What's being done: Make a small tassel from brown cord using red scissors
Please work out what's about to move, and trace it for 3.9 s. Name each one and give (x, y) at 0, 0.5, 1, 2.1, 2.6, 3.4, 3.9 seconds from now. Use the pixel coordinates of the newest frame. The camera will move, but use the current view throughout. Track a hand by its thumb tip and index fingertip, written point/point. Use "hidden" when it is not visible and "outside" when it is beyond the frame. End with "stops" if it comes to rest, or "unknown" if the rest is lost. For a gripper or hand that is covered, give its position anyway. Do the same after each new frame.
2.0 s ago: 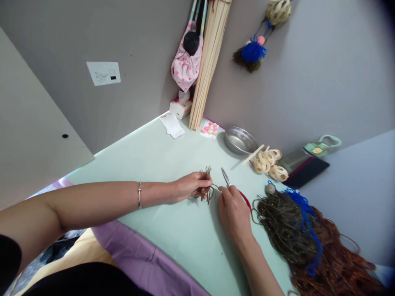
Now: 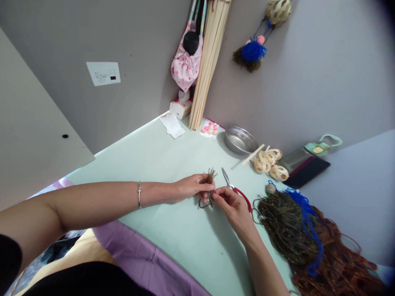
right hand: (216, 191)/(215, 195) (232, 184)/(228, 185) (221, 188)/(220, 197) (220, 188)/(220, 184) (221, 188)/(219, 185) (222, 194)/(211, 189) (226, 194)/(219, 190)

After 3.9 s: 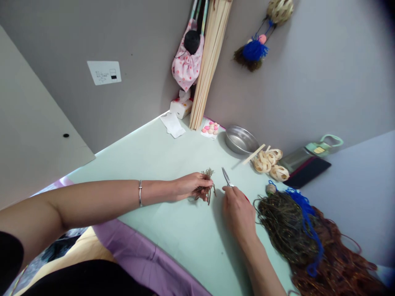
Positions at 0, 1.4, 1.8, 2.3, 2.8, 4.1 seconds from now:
left hand: (218, 184)/(211, 188) (220, 190)/(213, 192) (217, 184)/(209, 188) (220, 187)/(213, 190) (221, 190)/(215, 192) (220, 192)/(215, 193)
right hand: (226, 194)/(220, 190) (217, 192)/(217, 191) (220, 194)/(210, 187) (225, 187)/(220, 192) (220, 188)/(216, 196) (218, 192)/(221, 189)

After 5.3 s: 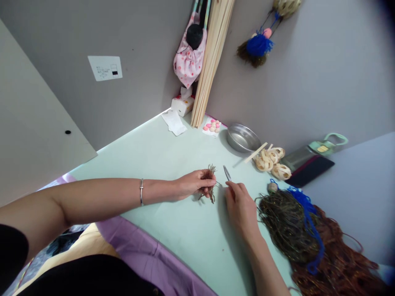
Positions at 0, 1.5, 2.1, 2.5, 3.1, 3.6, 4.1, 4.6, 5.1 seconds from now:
left hand: (221, 183)/(214, 183) (222, 188)/(217, 188) (222, 189)/(217, 189) (221, 192)/(216, 191) (221, 191)/(215, 192) (223, 189)/(216, 190) (221, 189)/(216, 189) stops
right hand: (226, 189)/(222, 183) (220, 187)/(220, 202) (219, 189)/(219, 191) (220, 188)/(219, 189) (222, 186)/(221, 193) (221, 189)/(222, 189) (221, 188)/(223, 188) (219, 190)/(223, 189) (228, 186)/(226, 186)

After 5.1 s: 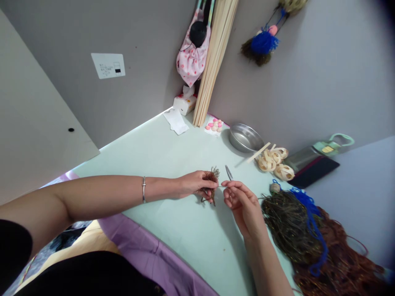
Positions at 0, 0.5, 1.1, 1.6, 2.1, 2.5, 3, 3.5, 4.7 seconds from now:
right hand: (230, 186)/(228, 186) (221, 187)/(220, 195) (220, 188)/(219, 192) (218, 190)/(218, 193) (224, 187)/(225, 185) (223, 191)/(219, 192) (221, 193)/(212, 189) (220, 191)/(217, 184) (225, 186)/(225, 189)

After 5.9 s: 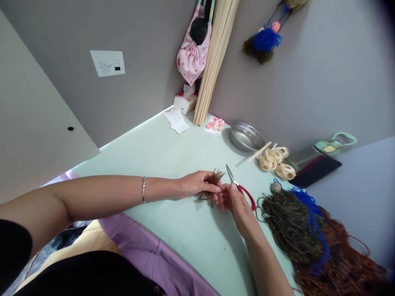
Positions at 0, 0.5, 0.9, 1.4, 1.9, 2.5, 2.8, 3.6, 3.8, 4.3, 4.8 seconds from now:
left hand: (226, 190)/(220, 187) (224, 189)/(218, 188) (223, 188)/(218, 190) (227, 181)/(219, 182) (225, 184)/(218, 182) (226, 189)/(219, 186) (226, 185)/(220, 183) (224, 188)/(219, 187) (223, 188)/(218, 188) (228, 184)/(220, 185) (229, 190)/(221, 189)
right hand: (229, 183)/(217, 195) (222, 187)/(222, 190) (219, 190)/(222, 189) (216, 190)/(216, 189) (245, 180)/(240, 182) (232, 183)/(226, 189) (241, 179)/(228, 186) (226, 185)/(222, 191) (224, 187)/(220, 193) (222, 188)/(223, 192) (243, 180)/(238, 186)

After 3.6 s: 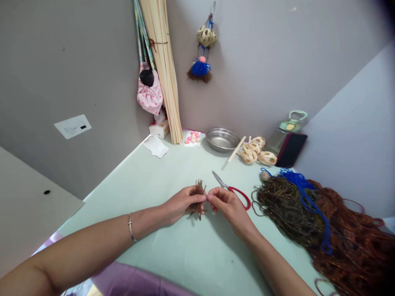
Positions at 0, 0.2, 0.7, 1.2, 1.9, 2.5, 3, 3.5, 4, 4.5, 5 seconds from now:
small bundle of brown cord: (197, 199) (196, 199) (195, 195) (197, 199) (197, 201) (198, 199) (196, 197) (196, 193) (198, 196) (199, 191) (195, 191)
left hand: (208, 197)/(205, 197) (207, 198)/(204, 199) (208, 193)/(204, 195) (210, 197)/(206, 199) (209, 196)/(205, 200) (208, 196)/(206, 197) (206, 196)/(204, 198) (206, 188)/(204, 189) (209, 198)/(207, 196) (206, 195)/(207, 191) (201, 188)/(202, 184)
right hand: (207, 194)/(208, 200) (205, 197)/(206, 203) (206, 198)/(209, 201) (221, 184)/(221, 190) (211, 189)/(213, 203) (207, 194)/(210, 201) (207, 200)/(209, 202) (209, 194)/(208, 195) (208, 195)/(209, 201) (211, 189)/(213, 198) (205, 200)/(207, 203)

